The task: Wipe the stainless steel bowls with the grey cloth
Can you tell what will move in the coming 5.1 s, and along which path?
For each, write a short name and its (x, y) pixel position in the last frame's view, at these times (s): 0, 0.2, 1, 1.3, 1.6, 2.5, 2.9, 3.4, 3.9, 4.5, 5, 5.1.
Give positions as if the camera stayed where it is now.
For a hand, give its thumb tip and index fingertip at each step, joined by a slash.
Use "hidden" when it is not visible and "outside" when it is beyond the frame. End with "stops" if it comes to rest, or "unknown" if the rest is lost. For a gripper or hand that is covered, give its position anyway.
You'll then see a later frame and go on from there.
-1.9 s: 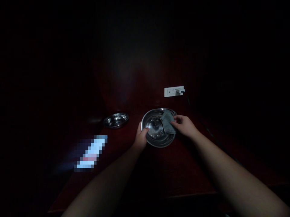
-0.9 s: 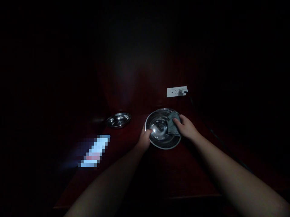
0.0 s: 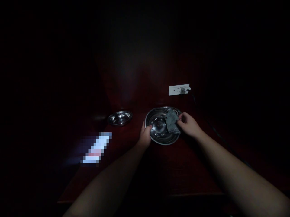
left hand: (151, 125)/(151, 119) (152, 126)/(151, 119) (152, 125)/(152, 119) (154, 126)/(154, 120) (154, 126)/(154, 121) (156, 129)/(153, 119) (156, 129)/(154, 122) (153, 128)/(152, 122) (152, 128)/(151, 122) (153, 129)/(153, 122) (155, 131)/(154, 119) (155, 131)/(154, 120)

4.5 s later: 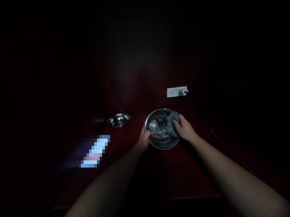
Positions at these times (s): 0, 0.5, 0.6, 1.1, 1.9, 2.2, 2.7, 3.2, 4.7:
left hand: (152, 132)/(151, 125) (153, 133)/(153, 122) (153, 133)/(153, 122) (152, 130)/(153, 122) (156, 135)/(155, 124) (158, 132)/(151, 119) (156, 131)/(153, 123) (159, 132)/(149, 118) (155, 133)/(155, 125)

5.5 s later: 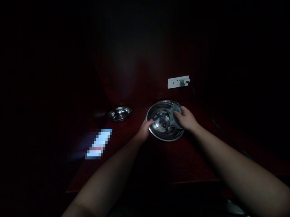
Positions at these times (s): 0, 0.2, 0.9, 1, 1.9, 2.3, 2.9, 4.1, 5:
left hand: (152, 119)/(154, 115) (151, 119)/(155, 115) (155, 121)/(151, 112) (156, 121)/(151, 111) (154, 121)/(151, 111) (156, 121)/(153, 113) (156, 121)/(152, 114) (156, 121)/(152, 113) (159, 126)/(160, 123)

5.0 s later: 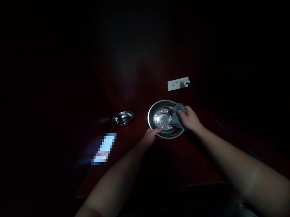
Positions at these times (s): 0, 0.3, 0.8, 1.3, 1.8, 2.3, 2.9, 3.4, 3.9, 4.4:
stainless steel bowl: (166, 119) (166, 120) (163, 119) (167, 124) (170, 134) (168, 121) (165, 118) (170, 128) (167, 119) (166, 120)
grey cloth: (178, 116) (177, 116) (176, 119) (177, 119) (178, 123) (179, 119) (178, 119) (179, 121) (179, 116) (178, 119)
left hand: (162, 129)/(162, 126) (162, 128)/(162, 124) (156, 124)/(154, 119) (155, 123)/(158, 122) (154, 123)/(162, 126) unknown
right hand: (178, 111)/(181, 113) (178, 111)/(181, 112) (175, 114)/(177, 114) (175, 114)/(179, 114) (173, 118)/(173, 118) (176, 113)/(176, 113) (177, 113)/(178, 113) (176, 115)/(177, 116) (179, 110)/(180, 111) (176, 113)/(178, 113)

